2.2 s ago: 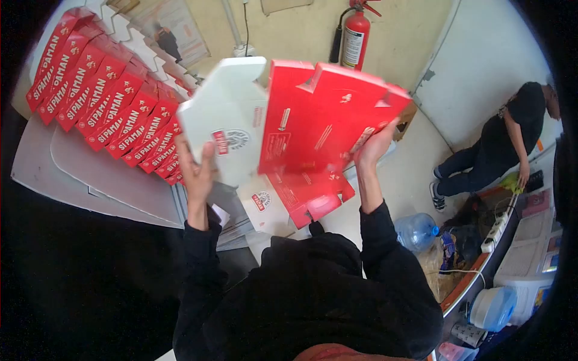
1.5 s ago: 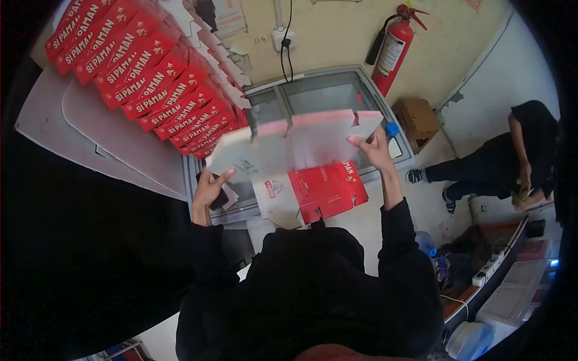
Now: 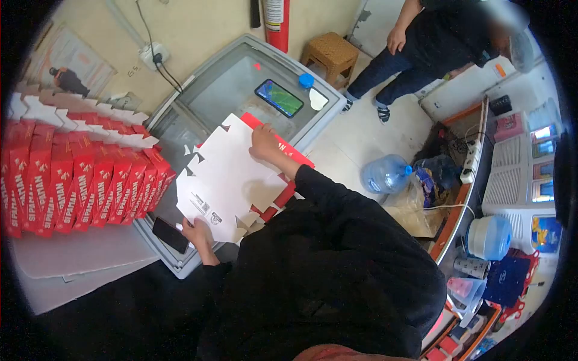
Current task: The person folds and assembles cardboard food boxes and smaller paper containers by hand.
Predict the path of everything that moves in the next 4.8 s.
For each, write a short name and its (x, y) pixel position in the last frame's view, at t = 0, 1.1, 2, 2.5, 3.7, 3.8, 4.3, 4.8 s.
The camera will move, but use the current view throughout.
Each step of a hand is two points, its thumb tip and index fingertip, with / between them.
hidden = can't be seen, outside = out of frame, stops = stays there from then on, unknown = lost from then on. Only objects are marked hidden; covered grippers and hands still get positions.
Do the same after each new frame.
stack of flat red-and-white box blanks: (230, 179) (223, 176) (128, 220) (132, 229) (114, 211) (111, 236) (176, 207) (218, 185)
left hand: (195, 219)/(193, 213) (190, 216)/(183, 218) (119, 274)/(104, 262) (133, 269)/(118, 250) (130, 250)/(119, 244) (147, 263)/(132, 257) (141, 225)/(138, 216) (188, 168)/(181, 151)
right hand: (255, 148)/(261, 132) (250, 151)/(249, 128) (164, 180)/(167, 165) (130, 160)/(131, 151) (155, 229)/(155, 213) (145, 262)/(128, 246) (216, 196)/(217, 178) (238, 175)/(238, 157)

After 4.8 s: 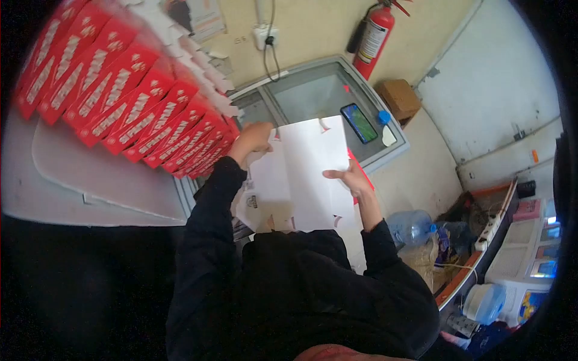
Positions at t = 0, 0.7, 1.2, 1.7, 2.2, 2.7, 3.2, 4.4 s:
stack of flat red-and-white box blanks: (296, 176) (300, 181) (293, 184) (288, 188) (295, 186) (296, 187) (297, 181) (295, 172)
left hand: (269, 150)/(268, 132) (283, 167)/(284, 163) (281, 149)/(277, 140) (305, 178)/(298, 166) (304, 154)/(299, 150) (297, 158)/(297, 155) (292, 147)/(287, 139) (305, 200)/(302, 196)
right hand: (325, 173)/(327, 158) (326, 155)/(330, 129) (295, 147)/(294, 141) (309, 176)/(303, 162) (326, 144)/(320, 139) (317, 171)/(323, 155) (332, 189)/(336, 179) (314, 200)/(312, 193)

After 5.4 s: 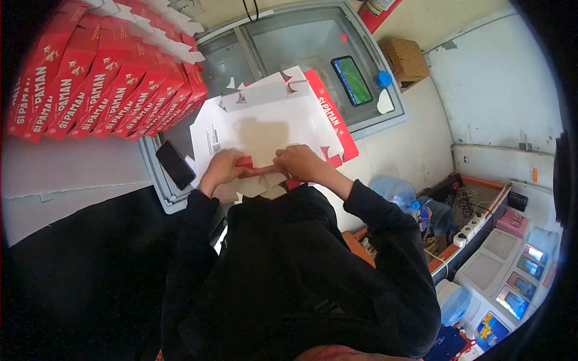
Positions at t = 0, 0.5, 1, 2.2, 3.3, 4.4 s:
stack of flat red-and-white box blanks: (264, 129) (259, 135) (259, 139) (250, 140) (247, 144) (214, 156)
left hand: (248, 174)/(243, 161) (274, 176)/(271, 167) (277, 174)/(278, 173) (280, 174)/(277, 172) (271, 169)/(271, 165) (241, 174)/(235, 170)
right hand: (287, 170)/(285, 168) (287, 177)/(281, 165) (312, 171)/(307, 159) (315, 179)/(315, 158) (329, 184)/(321, 169) (291, 158)/(286, 155)

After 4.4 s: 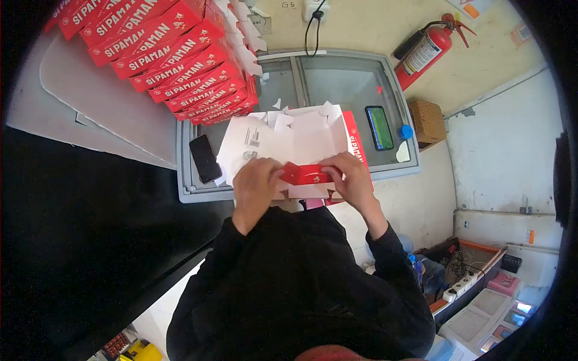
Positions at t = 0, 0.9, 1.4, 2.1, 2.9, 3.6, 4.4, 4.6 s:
stack of flat red-and-white box blanks: (294, 191) (294, 191) (294, 191) (294, 191) (294, 191) (294, 191) (292, 155) (297, 155)
red-and-white cardboard food box: (294, 149) (321, 124) (320, 154) (321, 149) (306, 143) (302, 149) (364, 136) (352, 158)
left hand: (281, 173)/(277, 168) (315, 181)/(309, 154) (303, 189)/(318, 165) (306, 169)/(303, 167) (294, 160)/(294, 147) (294, 169)/(296, 149) (246, 158)/(245, 152) (252, 157)/(251, 151)
right hand: (327, 170)/(324, 166) (342, 152)/(351, 137) (335, 158)/(330, 150) (333, 159)/(339, 145) (325, 150)/(334, 142) (309, 165)/(315, 159) (374, 155)/(376, 144) (372, 170)/(372, 156)

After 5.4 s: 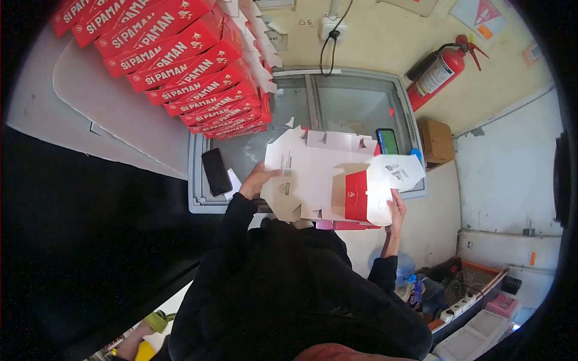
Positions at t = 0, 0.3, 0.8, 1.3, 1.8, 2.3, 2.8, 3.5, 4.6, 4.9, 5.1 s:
stack of flat red-and-white box blanks: (318, 176) (317, 179) (324, 176) (328, 177) (328, 177) (328, 177) (329, 175) (401, 277) stops
red-and-white cardboard food box: (375, 190) (373, 203) (375, 192) (293, 161) (235, 145) (243, 153) stops
red-and-white cardboard food box: hidden hidden hidden hidden hidden hidden hidden (336, 173) (343, 173) (366, 184) (364, 181)
black smartphone: (216, 171) (216, 171) (216, 171) (216, 171) (208, 169) (204, 178) (207, 188) stops
left hand: (282, 171)/(283, 163) (279, 178)/(281, 168) (289, 164)/(291, 158) (256, 162)/(249, 150) (223, 182)/(202, 171) (217, 189)/(194, 181) (333, 222)/(331, 211) (343, 194)/(339, 192) (321, 186)/(325, 180) (349, 215)/(366, 196) (337, 200)/(349, 183)
right hand: (387, 201)/(390, 189) (386, 205)/(388, 193) (389, 210)/(391, 199) (333, 162)/(333, 144) (270, 139)/(267, 126) (271, 156)/(280, 142) (373, 222)/(372, 214) (369, 206)/(369, 202) (342, 206)/(343, 195) (356, 203)/(362, 195) (379, 205)/(401, 200)

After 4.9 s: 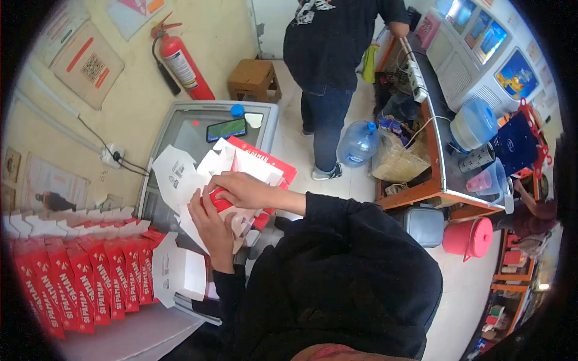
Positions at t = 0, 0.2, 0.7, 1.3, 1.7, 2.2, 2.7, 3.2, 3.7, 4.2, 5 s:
stack of flat red-and-white box blanks: (248, 171) (248, 171) (248, 171) (248, 171) (248, 171) (248, 171) (248, 171) (248, 171) (248, 171) (248, 171) (201, 197)
red-and-white cardboard food box: (203, 185) (202, 186) (205, 184) (233, 200) (239, 208) (241, 200) (248, 183) (240, 195) (202, 185) (174, 277) (174, 272)
left hand: (228, 206)/(209, 189) (221, 210)/(205, 198) (185, 195)/(187, 175) (231, 218)/(232, 216) (225, 217)/(228, 219) (236, 208)/(236, 211) (225, 215)/(219, 215) (231, 203)/(224, 197) (252, 224)/(224, 218) (193, 304)/(189, 305) (262, 211)/(252, 204)
right hand: (222, 196)/(216, 189) (223, 178)/(225, 154) (228, 208)/(224, 177) (240, 186)/(229, 180) (255, 184)/(249, 173) (250, 198)/(243, 183) (253, 179)/(258, 167) (246, 189)/(247, 180) (247, 161)/(237, 146) (174, 254)/(165, 248) (267, 170)/(270, 164)

